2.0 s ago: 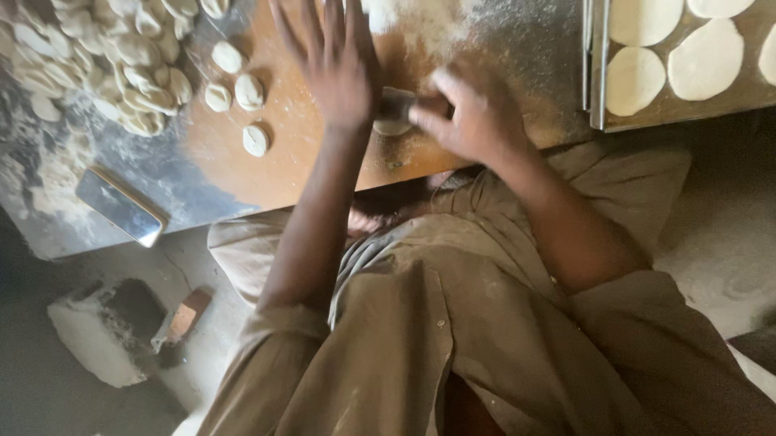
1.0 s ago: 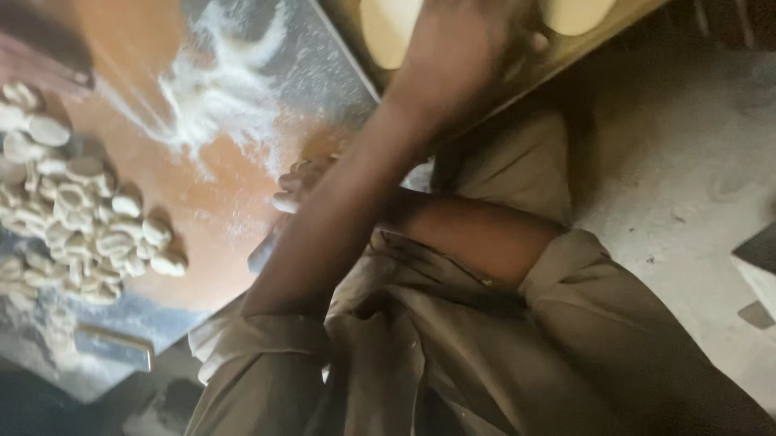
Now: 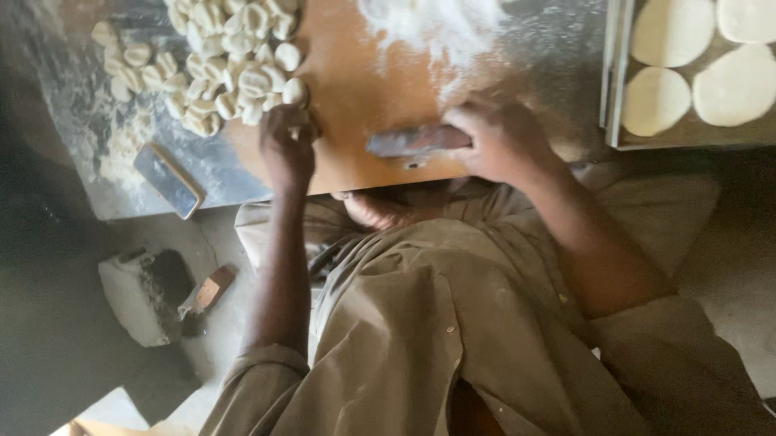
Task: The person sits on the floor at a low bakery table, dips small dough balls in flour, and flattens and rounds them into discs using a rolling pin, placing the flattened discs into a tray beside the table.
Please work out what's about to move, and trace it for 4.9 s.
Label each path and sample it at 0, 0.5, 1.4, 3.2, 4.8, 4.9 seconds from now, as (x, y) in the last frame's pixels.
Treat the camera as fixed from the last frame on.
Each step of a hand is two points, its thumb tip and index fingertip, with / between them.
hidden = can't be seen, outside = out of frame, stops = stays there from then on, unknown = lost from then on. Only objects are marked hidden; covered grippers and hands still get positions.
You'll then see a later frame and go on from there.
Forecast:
dark wooden rolling pin: (430, 140) (426, 170) (432, 95) hidden (429, 164) (424, 149)
piece of white dough: (295, 131) (337, 125) (419, 114) hidden hidden hidden
piece of white dough: hidden (309, 134) (309, 134) (309, 134) (408, 83) (412, 118)
left hand: (300, 116)/(298, 103) (430, 74)/(435, 39) (397, 17)/outside unknown
right hand: (455, 138)/(454, 125) (455, 183)/(438, 146) (443, 112)/(460, 86) (435, 159)/(430, 141) (445, 174)/(443, 146) (442, 156)/(441, 130)

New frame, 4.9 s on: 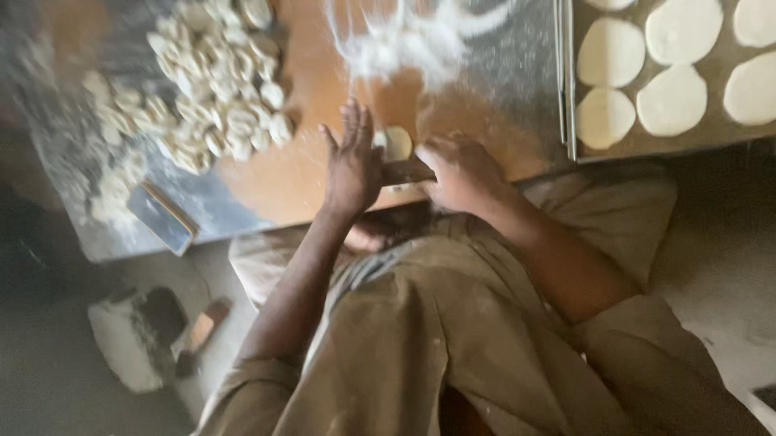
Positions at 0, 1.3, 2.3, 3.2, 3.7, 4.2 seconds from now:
dark wooden rolling pin: (406, 172) hidden (397, 183) (401, 188) (413, 185) (405, 147)
piece of white dough: (280, 127) (280, 127) hidden hidden (385, 130) (392, 146)
right hand: (423, 177)/(420, 153) (418, 183)/(411, 165) (427, 187)/(420, 162) (428, 198)/(419, 164) (431, 194)/(431, 166) (419, 159)/(430, 137)

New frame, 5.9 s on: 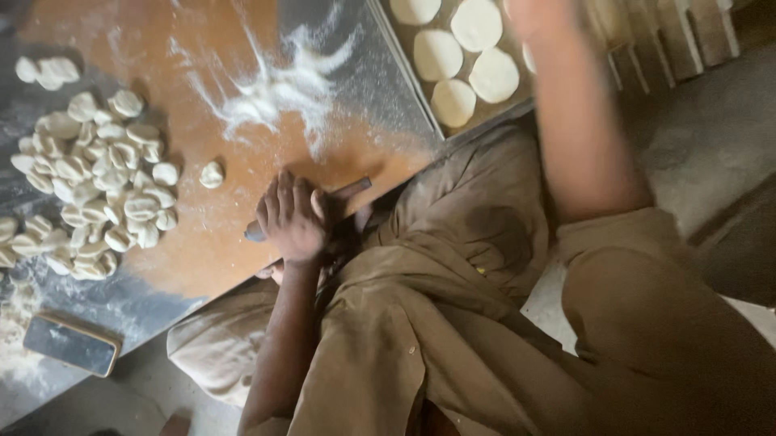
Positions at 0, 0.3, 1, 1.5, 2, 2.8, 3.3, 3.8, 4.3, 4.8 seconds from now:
dark wooden rolling pin: (318, 206) (313, 205) (296, 196) (318, 143) (317, 229) (306, 191) (319, 199) (292, 219) (309, 155) (313, 208)
piece of white dough: hidden hidden hidden hidden (290, 127) (420, 63) stops
left hand: (315, 186)/(299, 173) (316, 189)/(301, 178) (257, 169)/(232, 146) (242, 202)/(209, 180) (270, 141)/(264, 119) (277, 170)/(243, 139) (278, 189)/(269, 167) (394, 105)/(398, 94) (209, 183)/(164, 174) (222, 172)/(218, 155)

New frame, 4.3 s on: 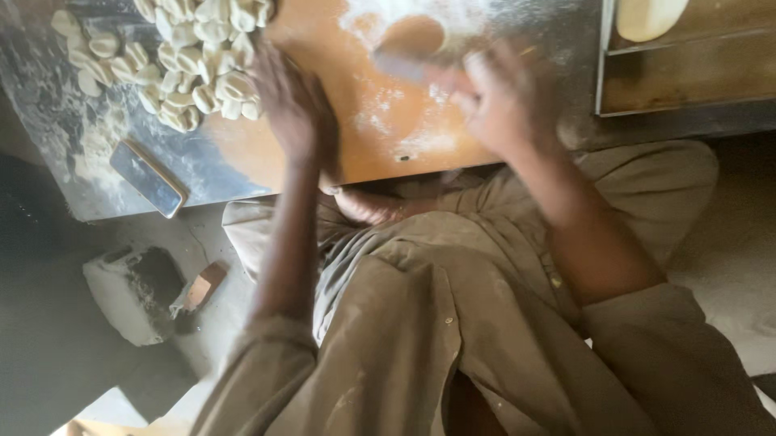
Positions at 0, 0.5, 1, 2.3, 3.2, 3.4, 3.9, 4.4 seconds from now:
dark wooden rolling pin: (434, 75) (413, 142) (411, 154) hidden (461, 18) (414, 116) (414, 162) (417, 162)
piece of white dough: hidden hidden (395, 30) hidden outside stops
piece of white dough: hidden hidden hidden hidden (290, 114) (315, 102) (387, 65) hidden
left hand: (313, 66)/(270, 37) (331, 58)/(333, 35) (402, 67)/(395, 26) (560, 13)/(564, 8) (323, 126)/(297, 99) (303, 91)/(305, 77) (398, 81)/(383, 40) (412, 61)/(409, 22)
right hand: (456, 86)/(476, 75) (440, 140)/(438, 118) (439, 170)/(432, 118) (450, 150)/(443, 132) (491, 52)/(503, 23) (440, 126)/(441, 92) (450, 161)/(435, 134) (450, 166)/(429, 132)

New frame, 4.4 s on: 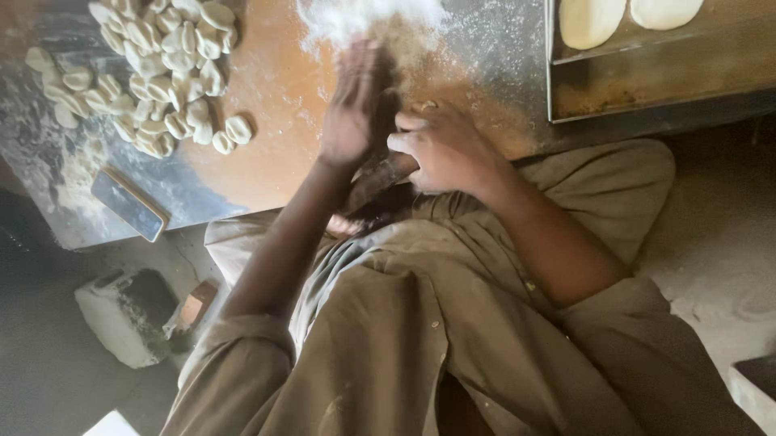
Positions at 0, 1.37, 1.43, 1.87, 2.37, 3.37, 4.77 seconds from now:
dark wooden rolling pin: (387, 176) (380, 95) (381, 97) (384, 156) (374, 121) (343, 177) (435, 37)
piece of white dough: hidden (367, 115) (367, 115) (360, 120) outside stops
left hand: (375, 79)/(368, 42) (333, 2)/outside (337, 15)/(333, 1) (344, 111)/(345, 101) (328, 47)/(328, 40) (621, 67)/(604, 61) (432, 57)/outside
right hand: (419, 178)/(396, 146) (395, 102)/(409, 80) (392, 112)/(409, 90) (408, 171)/(409, 142) (384, 136)/(403, 114) (377, 161)/(372, 133) (439, 85)/(468, 52)

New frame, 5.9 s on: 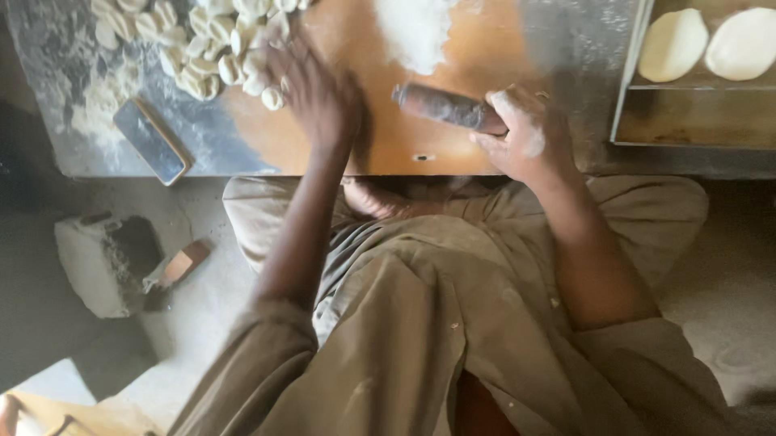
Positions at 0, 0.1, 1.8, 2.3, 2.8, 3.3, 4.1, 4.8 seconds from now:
dark wooden rolling pin: (455, 110) (451, 112) (433, 97) (415, 157) (429, 121) (443, 82) (413, 163) (433, 124)
piece of white dough: (296, 88) (296, 88) (421, 119) (439, 121) hidden hidden outside hidden
piece of white dough: (273, 98) (273, 98) (273, 98) (273, 98) (273, 98) (295, 112) (385, 47) hidden
left hand: (347, 71)/(294, 41) (339, 113)/(294, 86) (416, 10)/outside (427, 96)/(427, 96) (527, 92)/(538, 68) (326, 138)/(288, 109) (410, 107)/(387, 52) (421, 72)/(385, 8)
right hand: (474, 131)/(489, 98) (475, 134)/(489, 103) (444, 108)/(470, 84) (450, 151)/(450, 133) (436, 146)/(442, 129) (456, 107)/(478, 90) (440, 168)/(439, 142) (444, 148)/(462, 106)

